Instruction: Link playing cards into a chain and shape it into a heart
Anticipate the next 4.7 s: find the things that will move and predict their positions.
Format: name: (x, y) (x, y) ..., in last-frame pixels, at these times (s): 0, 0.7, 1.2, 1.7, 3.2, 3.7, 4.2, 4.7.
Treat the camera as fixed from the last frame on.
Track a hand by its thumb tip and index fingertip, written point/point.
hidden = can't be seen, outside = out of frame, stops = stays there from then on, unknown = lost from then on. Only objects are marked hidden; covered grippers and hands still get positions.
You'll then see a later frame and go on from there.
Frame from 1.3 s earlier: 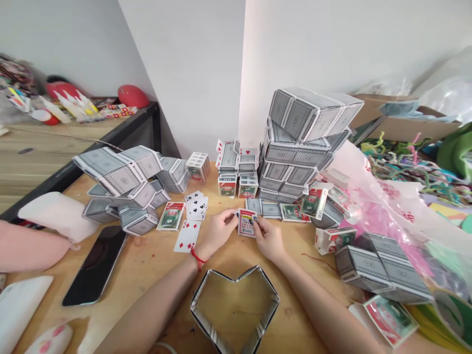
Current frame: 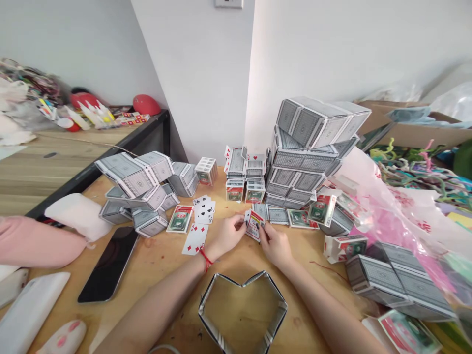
playing cards with a colourful printed face: (254, 225) (255, 227) (254, 229) (257, 234) (252, 238) stops
left hand: (247, 226)/(252, 221) (246, 226)/(251, 220) (244, 229)/(248, 225) (252, 233)/(255, 234) (248, 225)/(247, 233) (247, 223)/(244, 235) (249, 226)/(247, 237) (250, 226)/(244, 242)
right hand: (261, 230)/(262, 239) (259, 234)/(261, 243) (257, 233)/(259, 249) (261, 231)/(262, 244) (255, 236)/(255, 248) (253, 237)/(254, 252) stops

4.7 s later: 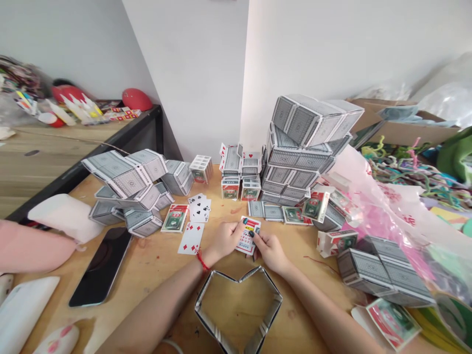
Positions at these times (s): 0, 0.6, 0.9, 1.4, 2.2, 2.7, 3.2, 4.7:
playing cards with a colourful printed face: (249, 236) (247, 238) (251, 233) (252, 231) (250, 233) (251, 233) (252, 232) (259, 227)
left hand: (245, 223)/(240, 239) (243, 222)/(238, 238) (247, 226)/(242, 238) (248, 227)/(240, 239) (246, 224)/(248, 221) (245, 224)/(247, 219) (246, 227)/(248, 219) (254, 242)/(250, 215)
right hand: (251, 233)/(252, 249) (249, 236)/(250, 251) (255, 230)/(253, 243) (256, 228)/(255, 231) (256, 229)/(254, 229) (256, 229)/(256, 223) (258, 228)/(257, 223) (264, 225)/(263, 217)

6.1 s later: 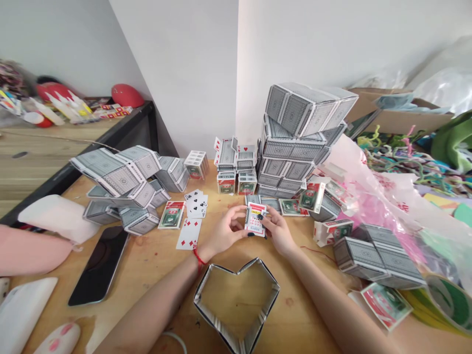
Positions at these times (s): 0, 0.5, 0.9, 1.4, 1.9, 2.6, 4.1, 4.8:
playing cards with a colourful printed face: (256, 219) (255, 220) (251, 225) (250, 224) (250, 225) (252, 227) (248, 228) (245, 231)
left hand: (251, 233)/(247, 209) (251, 232)/(247, 211) (246, 221)/(247, 210) (244, 218)/(247, 213) (244, 218)/(245, 215) (244, 219)/(245, 217) (240, 219)/(246, 217) (242, 222)/(249, 225)
right hand: (260, 218)/(259, 209) (258, 219)/(258, 209) (255, 222)/(254, 212) (256, 218)/(253, 212) (256, 218)/(252, 214) (258, 218)/(253, 215) (261, 223)/(256, 219) (250, 227)/(244, 231)

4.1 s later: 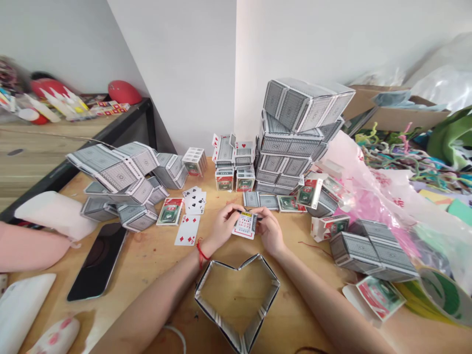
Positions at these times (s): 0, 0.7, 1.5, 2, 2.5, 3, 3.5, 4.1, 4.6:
left hand: (238, 215)/(244, 213) (240, 218)/(246, 221) (247, 220)/(251, 219) (245, 220)/(251, 220) (244, 220)/(247, 225) (245, 219)/(247, 226) (243, 221)/(240, 231) (244, 216)/(242, 217) (240, 216)/(240, 220)
right hand: (259, 219)/(254, 215) (248, 223)/(242, 227) (245, 225)/(237, 225) (243, 226)/(237, 229) (240, 227)/(239, 233) (241, 226)/(239, 233) (245, 228)/(246, 239) (252, 213)/(250, 223) (252, 217)/(249, 206)

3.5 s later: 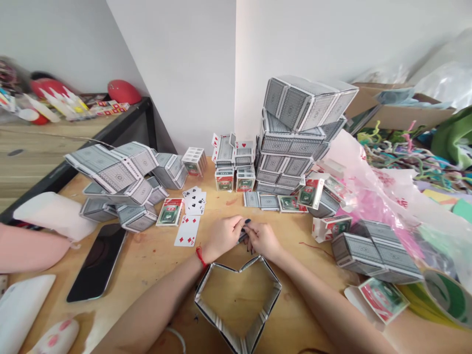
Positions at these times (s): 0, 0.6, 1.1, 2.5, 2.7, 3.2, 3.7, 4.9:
playing cards with a colourful printed face: (243, 233) (246, 217) (245, 217) (244, 223) (245, 222) (243, 220) (244, 222) (241, 226)
left hand: (243, 221)/(241, 232) (244, 217)/(243, 217) (240, 216)/(240, 220) (240, 216)/(243, 219) (240, 215)/(243, 216) (236, 213)/(242, 211) (235, 216)/(242, 213) (233, 218)/(238, 219)
right hand: (245, 229)/(246, 240) (253, 214)/(251, 223) (253, 218)/(249, 206) (249, 215)/(251, 219) (250, 214)/(250, 216) (249, 213)/(247, 214) (248, 216)/(245, 213) (248, 218)/(248, 217)

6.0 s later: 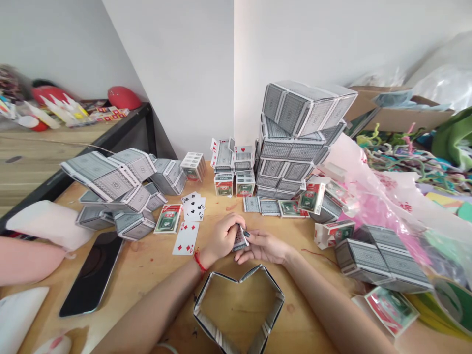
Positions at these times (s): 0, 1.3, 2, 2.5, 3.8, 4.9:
left hand: (237, 226)/(244, 230) (243, 223)/(242, 227) (244, 225)/(243, 227) (244, 225)/(242, 229) (247, 230)/(253, 229) (245, 227)/(243, 238)
right hand: (247, 235)/(238, 243) (242, 228)/(238, 235) (241, 231)/(236, 235) (241, 233)/(236, 237) (240, 228)/(235, 239) (243, 233)/(252, 249)

